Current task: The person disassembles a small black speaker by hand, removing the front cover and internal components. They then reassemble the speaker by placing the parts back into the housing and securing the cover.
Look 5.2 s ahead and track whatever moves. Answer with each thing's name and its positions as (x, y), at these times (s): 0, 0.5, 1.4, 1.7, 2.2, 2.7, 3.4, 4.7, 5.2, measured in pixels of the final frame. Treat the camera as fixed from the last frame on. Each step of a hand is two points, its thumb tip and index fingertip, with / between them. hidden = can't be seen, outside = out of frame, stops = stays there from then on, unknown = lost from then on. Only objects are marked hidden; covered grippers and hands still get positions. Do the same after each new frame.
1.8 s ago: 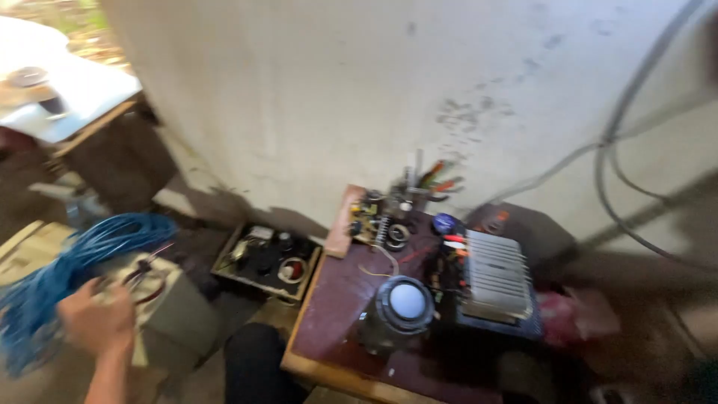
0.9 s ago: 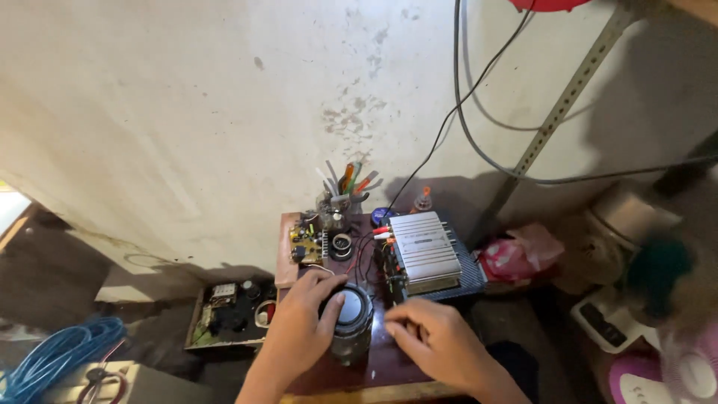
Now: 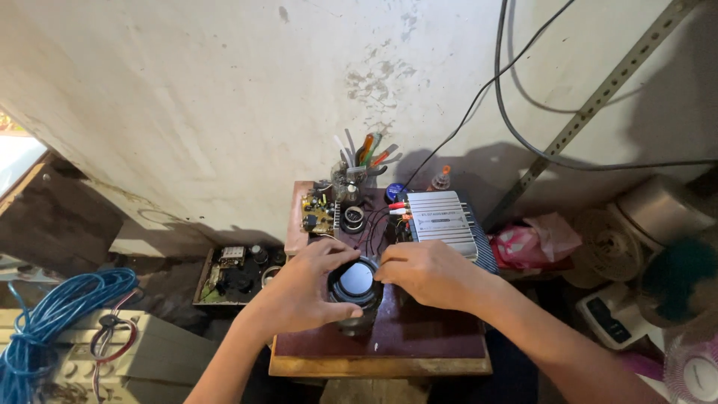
small round black speaker: (356, 283) (352, 281) (352, 281) (351, 281) (355, 284) (358, 288) (359, 287) (368, 293) (365, 287)
left hand: (361, 316)/(361, 254) (349, 315)/(353, 248) (347, 315)/(349, 247) (345, 315)/(349, 248) (360, 317)/(348, 245) (370, 317)/(343, 255) (371, 317)/(339, 255) (358, 305)/(353, 272) (348, 294)/(354, 268)
right hand: (388, 273)/(380, 278) (360, 299)/(374, 295) (359, 304)/(370, 302) (358, 304)/(368, 300) (373, 307)/(386, 307) (377, 306)/(381, 307) (372, 306)/(372, 302) (372, 135)/(368, 133) (351, 149)/(348, 158)

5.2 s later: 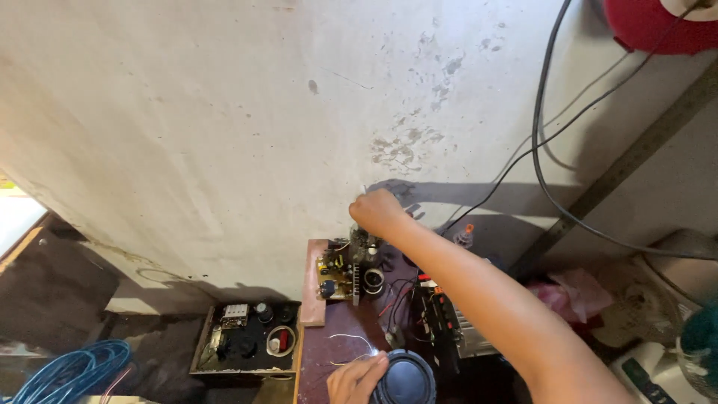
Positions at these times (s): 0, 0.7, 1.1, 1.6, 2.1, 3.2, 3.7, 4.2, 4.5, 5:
small round black speaker: (404, 380) (404, 383) (403, 378) (411, 395) stops
small clear screwdriver with red collar: hidden hidden (395, 203) (443, 348) outside outside outside outside stops
left hand: (389, 396)/(388, 356) outside/(386, 354) (380, 357)/(382, 349) (379, 354)/(389, 347) (411, 395)/(417, 395) outside/(396, 348) outside/(388, 344) outside/(388, 344) outside/(393, 347) outside/(401, 358)
right hand: (372, 211)/(370, 220) (379, 188)/(388, 197) (420, 202)/(417, 197) (494, 350)/(479, 335) outside outside outside outside outside outside

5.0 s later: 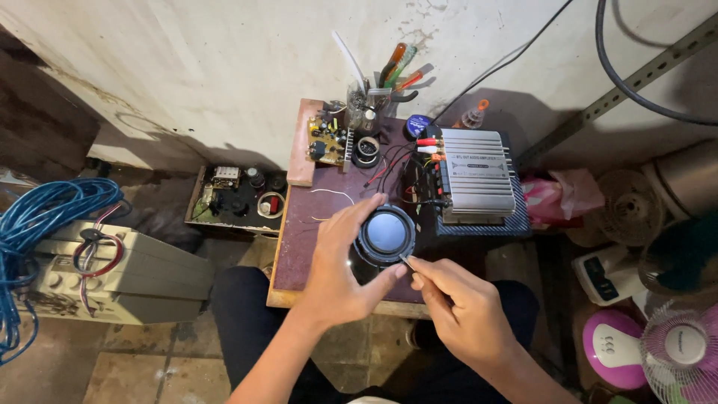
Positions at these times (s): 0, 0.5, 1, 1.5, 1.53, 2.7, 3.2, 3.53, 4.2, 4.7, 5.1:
small clear screwdriver with red collar: (412, 265) (429, 262) (424, 253) (422, 258) (422, 258) (410, 267) stops
right hand: (422, 280)/(409, 259) (441, 276)/(420, 249) (439, 266)/(417, 245) (434, 268)/(417, 249) (434, 268)/(416, 250) (417, 272)/(409, 272) (417, 261)/(421, 275) (413, 259)/(424, 275) (413, 254)/(424, 275) (414, 265)/(418, 275) (413, 267)/(411, 275)

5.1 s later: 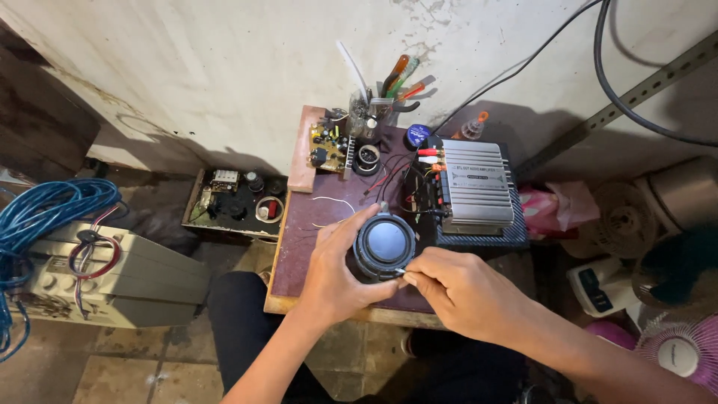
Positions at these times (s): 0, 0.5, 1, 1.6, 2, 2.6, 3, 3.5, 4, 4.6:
small clear screwdriver with red collar: (406, 273) (404, 271) (403, 268) (402, 264) (401, 262) (400, 255) (394, 257) (386, 258) (380, 260) hidden
left hand: (401, 283)/(377, 210) (403, 284)/(379, 208) (399, 287)/(376, 209) (398, 292)/(376, 206) (400, 291)/(377, 208) (400, 291)/(376, 209) (409, 278)/(368, 212) (387, 264)/(366, 212) (389, 275)/(368, 212) (404, 286)/(372, 211)
right hand: (413, 276)/(411, 284) (408, 270)/(403, 260) (408, 269)/(404, 266) (409, 273)/(409, 269) (402, 266)/(411, 265) (402, 262)/(407, 263) (386, 262)/(388, 259) (383, 263)/(390, 268) (384, 265)/(389, 266) (380, 269)/(385, 258)

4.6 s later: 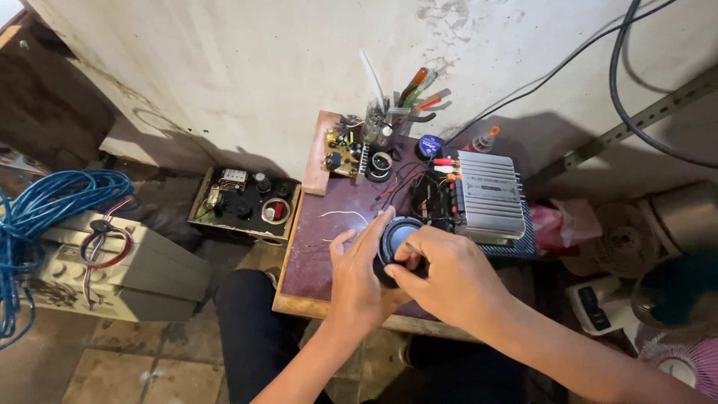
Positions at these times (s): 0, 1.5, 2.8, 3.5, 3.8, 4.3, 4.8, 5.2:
small clear screwdriver with red collar: hidden (411, 261) (405, 263) (433, 261) (444, 260) (463, 258) (465, 258) hidden
left hand: (419, 288)/(393, 213) (415, 280)/(386, 213) (414, 284)/(386, 215) (427, 299)/(386, 214) (380, 269)/(382, 237) (389, 259)/(389, 261) (408, 261)/(388, 268) (413, 263)/(399, 260)
right hand: (397, 270)/(403, 260) (400, 257)/(408, 262) (400, 262)/(402, 260) (410, 252)/(407, 253) (432, 259)/(430, 255) (415, 280)/(431, 229) stops

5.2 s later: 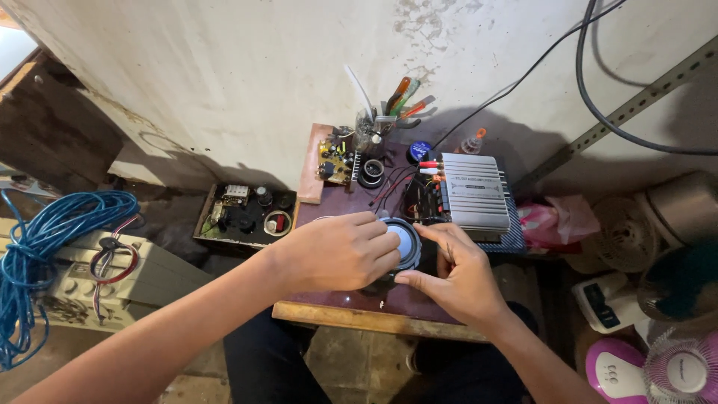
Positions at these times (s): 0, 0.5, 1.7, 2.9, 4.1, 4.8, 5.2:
small round black speaker: (397, 246) (397, 246) (393, 242) (390, 242) (377, 242) stops
left hand: (392, 259)/(380, 258) (388, 260)/(377, 253) (383, 258)/(374, 257) (377, 282)/(381, 219) (391, 286)/(374, 206) (388, 281)/(371, 207) (391, 287)/(373, 206)
right hand: (403, 275)/(417, 226) (402, 273)/(417, 227) (402, 260)/(408, 264) (388, 267)/(397, 250) (379, 250)/(389, 249) (382, 252)/(390, 248) (376, 241)/(380, 247)

